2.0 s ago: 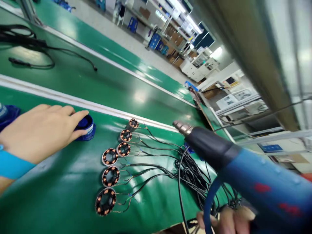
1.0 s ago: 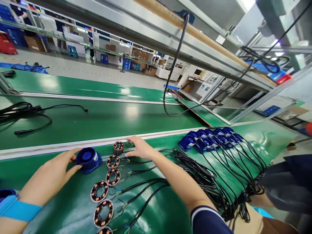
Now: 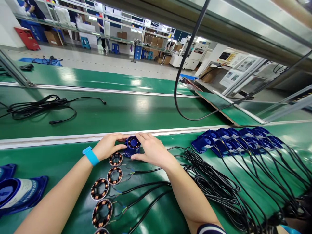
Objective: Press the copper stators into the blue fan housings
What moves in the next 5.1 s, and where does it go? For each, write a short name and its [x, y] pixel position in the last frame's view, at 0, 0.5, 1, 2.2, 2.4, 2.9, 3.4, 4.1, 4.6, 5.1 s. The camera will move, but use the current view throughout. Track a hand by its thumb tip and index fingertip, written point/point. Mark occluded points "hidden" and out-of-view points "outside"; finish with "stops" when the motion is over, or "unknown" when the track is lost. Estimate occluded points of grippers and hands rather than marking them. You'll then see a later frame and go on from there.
blue fan housing: [132, 147] [139, 147] [165, 140] stops
blue fan housing: hidden outside [66, 168] [124, 156] [122, 157] [139, 149] [146, 142] stops
blue fan housing: hidden hidden hidden outside outside hidden hidden [124, 168] [130, 165] [126, 163]
blue fan housing: hidden hidden hidden outside outside outside outside outside outside [9, 176]
copper stator: [133, 143] [141, 142] [167, 136] stops
copper stator: [116, 159] [116, 159] [116, 159] [126, 154] [124, 155] [144, 145] [148, 137] stops
copper stator: [115, 175] [115, 175] [115, 175] [115, 175] [115, 175] [115, 175] [114, 176] [126, 164] [140, 159] hidden
left hand: [128, 145]/[131, 137] [71, 176]/[69, 144] [68, 171]/[65, 148] [128, 166]/[124, 130] [120, 164]/[122, 131] unknown
right hand: [130, 158]/[133, 135] [140, 147]/[145, 134] [128, 167]/[126, 145] [129, 162]/[128, 144] [123, 163]/[128, 143] [136, 152]/[141, 137] [115, 189]/[116, 168] [126, 173]/[131, 149] [128, 168]/[135, 150] [114, 180]/[117, 161]

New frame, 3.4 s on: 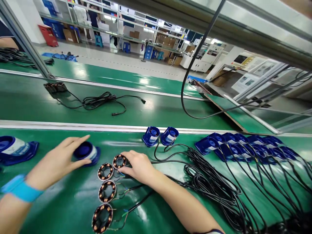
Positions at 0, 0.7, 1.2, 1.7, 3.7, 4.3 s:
blue fan housing: hidden [131, 154] [137, 150] [133, 149] [138, 146] [138, 146]
blue fan housing: [16, 150] [16, 150] [16, 150] [38, 148] [115, 154] [115, 154]
blue fan housing: hidden hidden outside outside hidden [130, 182]
copper stator: [120, 162] [132, 153] [145, 148] hidden [140, 143] [140, 143]
copper stator: [107, 191] [107, 191] [107, 191] [107, 191] [107, 190] [145, 183]
right hand: [120, 173]/[122, 155] [131, 159]/[137, 140] [134, 155]/[141, 140] [121, 163]/[124, 149] [100, 206]/[107, 190] [145, 197]/[141, 173]

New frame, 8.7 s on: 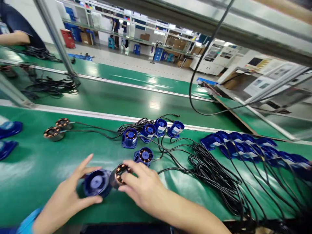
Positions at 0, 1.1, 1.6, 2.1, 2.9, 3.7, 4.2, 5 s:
blue fan housing: [130, 138] [130, 138] [130, 138] [130, 138] [158, 132] [173, 126] [203, 132] hidden
blue fan housing: [144, 157] [144, 157] [144, 157] [144, 157] [167, 153] [180, 147] [207, 150] hidden
blue fan housing: [97, 183] [125, 192] [118, 196] [126, 163] hidden hidden hidden hidden
copper stator: [131, 134] [131, 134] [131, 134] [131, 134] [157, 130] [171, 124] hidden hidden
copper stator: [145, 155] [145, 155] [145, 155] [145, 155] [169, 150] [181, 145] [209, 147] hidden
copper stator: [121, 175] [126, 190] [120, 194] [126, 159] hidden hidden hidden hidden
bundle of black cables: [214, 172] [214, 172] [214, 172] [210, 167] outside [251, 232] [241, 231] hidden
left hand: [104, 195]/[93, 156] [127, 216]/[113, 168] [99, 211]/[76, 164] [131, 170]/[133, 140] [163, 159]/[171, 140] [175, 152]/[189, 140] [205, 155]/[217, 142] [103, 123]/[96, 108]
right hand: [119, 187]/[118, 177] [120, 210]/[127, 181] [110, 211]/[117, 180] [206, 188]/[211, 151] outside [223, 222]/[245, 204] [261, 226]/[277, 218] [153, 132]/[141, 122]

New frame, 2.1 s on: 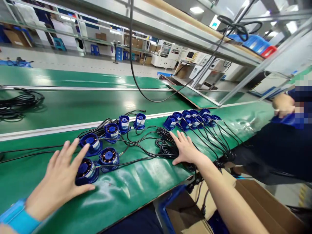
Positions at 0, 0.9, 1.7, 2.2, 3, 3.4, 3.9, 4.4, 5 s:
blue fan housing: [91, 144] [122, 130] [135, 121] [161, 118] hidden hidden hidden hidden hidden
blue fan housing: [109, 159] [134, 146] [144, 137] [167, 131] hidden hidden hidden hidden hidden
copper stator: [90, 140] [121, 128] [135, 119] hidden hidden hidden hidden hidden hidden
copper stator: [109, 156] [134, 143] [145, 134] [168, 129] hidden hidden hidden hidden hidden
bundle of black cables: [170, 144] [227, 194] [201, 179] [199, 182] hidden hidden hidden hidden hidden
pair of coiled black cables: [100, 130] [100, 130] [100, 130] [100, 130] [100, 130] [102, 132] [143, 148] hidden hidden
copper stator: outside outside outside outside outside outside [55, 160] stops
bunch of black cables with stators: [19, 104] [19, 104] [19, 104] [19, 104] [19, 104] [19, 104] [19, 104] [55, 106] [56, 111]
left hand: [95, 177]/[88, 146] [131, 153]/[135, 133] [142, 142]/[151, 128] [166, 136]/[172, 123] [47, 140]/[34, 125] [3, 162]/outside [62, 161]/[57, 143] [37, 156]/[35, 145] [39, 154]/[40, 144]
right hand: [172, 162]/[169, 132] [232, 215]/[242, 184] [188, 182]/[195, 162] [209, 172]/[215, 162] [119, 131]/[104, 126] [121, 132]/[114, 125] [157, 143]/[153, 130] [79, 106]/[75, 99] [70, 124]/[72, 108]

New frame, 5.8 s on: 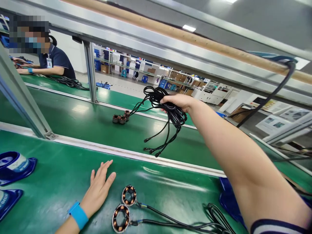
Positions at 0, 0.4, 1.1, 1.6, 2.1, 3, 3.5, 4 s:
bunch of black cables with stators: [166, 105] [272, 143] [255, 222] stops
copper stator: hidden hidden [156, 147] [140, 179] [140, 187] [140, 187] [140, 187] hidden
copper stator: hidden hidden [161, 140] [160, 138] [145, 172] [145, 177] [145, 177] hidden
copper stator: hidden hidden hidden [179, 151] [179, 151] [152, 164] [153, 184] hidden
left hand: [113, 172]/[112, 161] [117, 170]/[112, 157] [152, 149]/[154, 144] [143, 185]/[144, 172] [141, 161]/[138, 152] [135, 154]/[133, 149] [160, 141]/[151, 129] unknown
right hand: [160, 103]/[161, 104] [227, 143]/[225, 137] [191, 152]/[188, 151] [160, 140]/[161, 134] [148, 169]/[143, 162] [145, 166]/[146, 167] [267, 114]/[248, 103] outside/[293, 83]

